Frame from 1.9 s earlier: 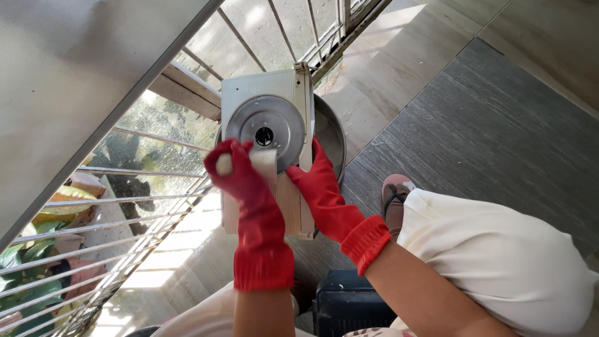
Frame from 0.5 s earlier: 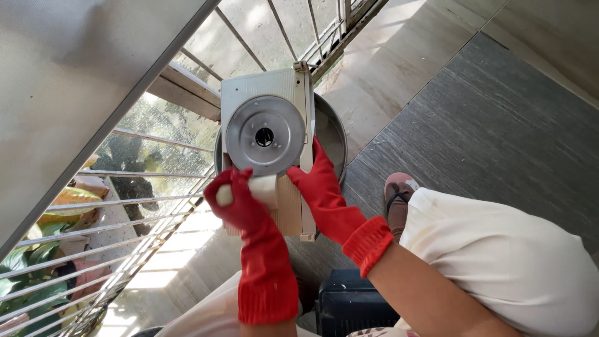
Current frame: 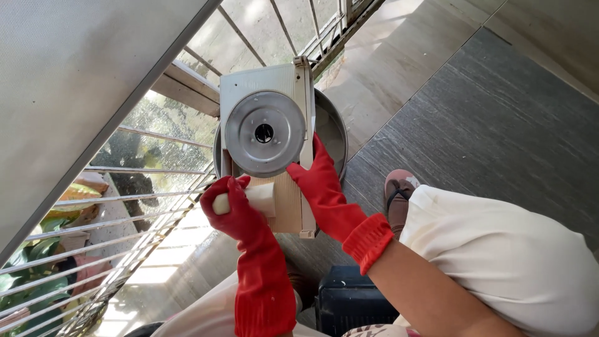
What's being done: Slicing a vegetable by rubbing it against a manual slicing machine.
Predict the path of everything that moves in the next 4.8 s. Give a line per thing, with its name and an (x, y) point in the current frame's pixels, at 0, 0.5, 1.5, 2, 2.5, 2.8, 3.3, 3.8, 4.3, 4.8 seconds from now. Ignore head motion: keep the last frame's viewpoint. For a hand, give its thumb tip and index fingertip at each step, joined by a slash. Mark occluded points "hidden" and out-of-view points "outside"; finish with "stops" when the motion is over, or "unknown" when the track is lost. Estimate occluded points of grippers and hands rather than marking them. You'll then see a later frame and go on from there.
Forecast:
peeled white vegetable piece: (251, 199) (260, 149) (251, 192) (247, 150) (250, 155) (247, 200) (250, 188) (252, 168) (259, 148) (258, 153)
left hand: (234, 180)/(227, 188) (256, 122)/(240, 121) (225, 176)/(195, 176) (222, 133)/(202, 130) (223, 139)/(211, 135) (222, 183)/(208, 182) (225, 172)/(214, 172) (227, 152)/(218, 150) (234, 129)/(224, 129) (233, 135)/(221, 134)

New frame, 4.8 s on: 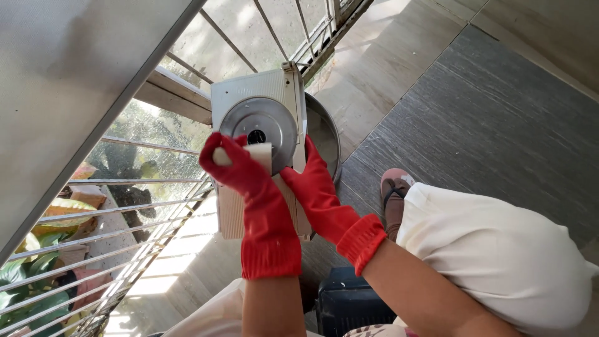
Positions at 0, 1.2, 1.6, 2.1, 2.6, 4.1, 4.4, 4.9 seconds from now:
peeled white vegetable piece: (251, 156) (254, 151) (254, 182) (253, 194) (255, 198) (249, 146) (240, 169) (250, 195)
left hand: (226, 139)/(213, 139) (228, 134)/(217, 134) (231, 168)/(220, 168) (232, 180)/(218, 182) (234, 182)/(220, 186) (225, 127)/(214, 125) (200, 161)/(207, 156) (223, 197)/(201, 197)

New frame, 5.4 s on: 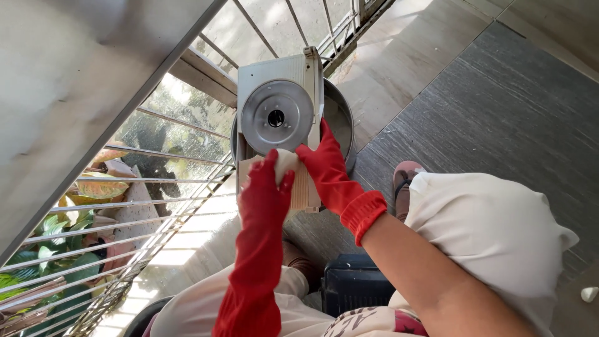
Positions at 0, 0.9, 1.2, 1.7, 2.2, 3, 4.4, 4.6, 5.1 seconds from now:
peeled white vegetable piece: (283, 163) (278, 164) (276, 135) (278, 135) (275, 134) (280, 168) (279, 136) (280, 167) (281, 170)
left hand: (289, 173)/(275, 156) (282, 178)/(267, 154) (277, 148)/(261, 125) (280, 148)/(263, 126) (280, 146)/(262, 125) (283, 182)/(267, 159) (283, 148)/(265, 126) (284, 178)/(267, 158) (286, 181)/(268, 161)

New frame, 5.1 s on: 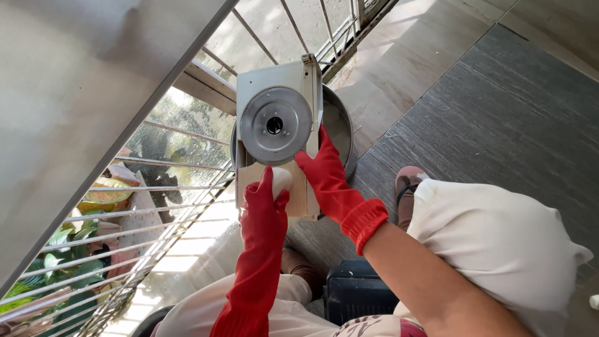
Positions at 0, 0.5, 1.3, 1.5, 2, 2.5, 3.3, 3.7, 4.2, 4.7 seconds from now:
peeled white vegetable piece: (280, 180) (282, 176) (278, 137) (281, 176) (280, 171) (282, 166) (278, 143) (279, 171) (279, 175) (279, 177)
left hand: (285, 191)/(267, 171) (287, 189)/(268, 169) (283, 146)/(265, 127) (284, 187)/(267, 168) (284, 184)/(268, 165) (286, 179)/(269, 158) (285, 156)/(263, 136) (284, 183)/(266, 164) (284, 186)/(266, 168) (284, 188)/(266, 170)

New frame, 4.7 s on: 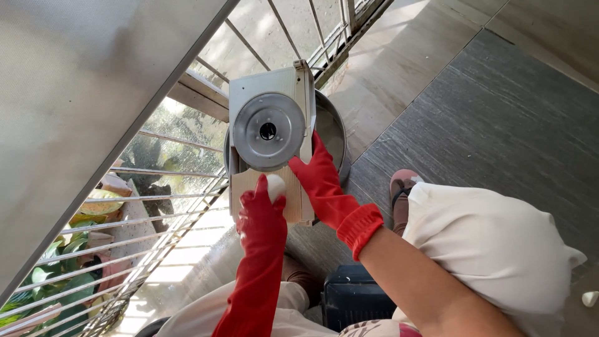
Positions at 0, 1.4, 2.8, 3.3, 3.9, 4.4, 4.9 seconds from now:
peeled white vegetable piece: (274, 186) (275, 159) (274, 150) (274, 156) (275, 146) (272, 170) (273, 185)
left hand: (279, 198)/(261, 180) (280, 170)/(266, 153) (279, 160)/(263, 146) (280, 166)/(263, 148) (281, 154)/(264, 138) (277, 179)/(261, 165) (278, 196)/(258, 181)

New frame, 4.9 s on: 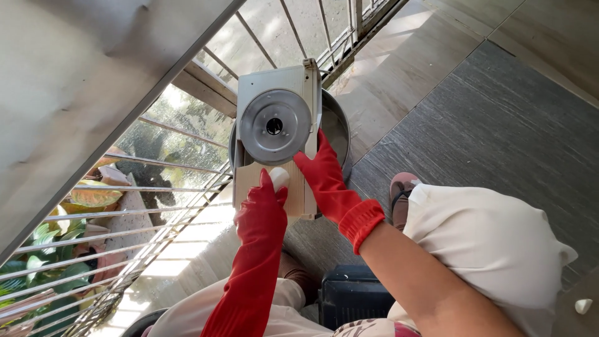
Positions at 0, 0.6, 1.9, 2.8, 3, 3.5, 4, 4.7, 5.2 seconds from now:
peeled white vegetable piece: (278, 177) (279, 179) (281, 145) (282, 174) (283, 140) (281, 147) (280, 156) (280, 139) (284, 137)
left hand: (283, 188)/(263, 173) (285, 188)/(266, 178) (282, 152)/(267, 141) (286, 180)/(270, 175) (285, 145)/(268, 144) (286, 152)/(270, 152) (286, 160)/(269, 165) (279, 148)/(265, 151) (283, 148)/(268, 145)

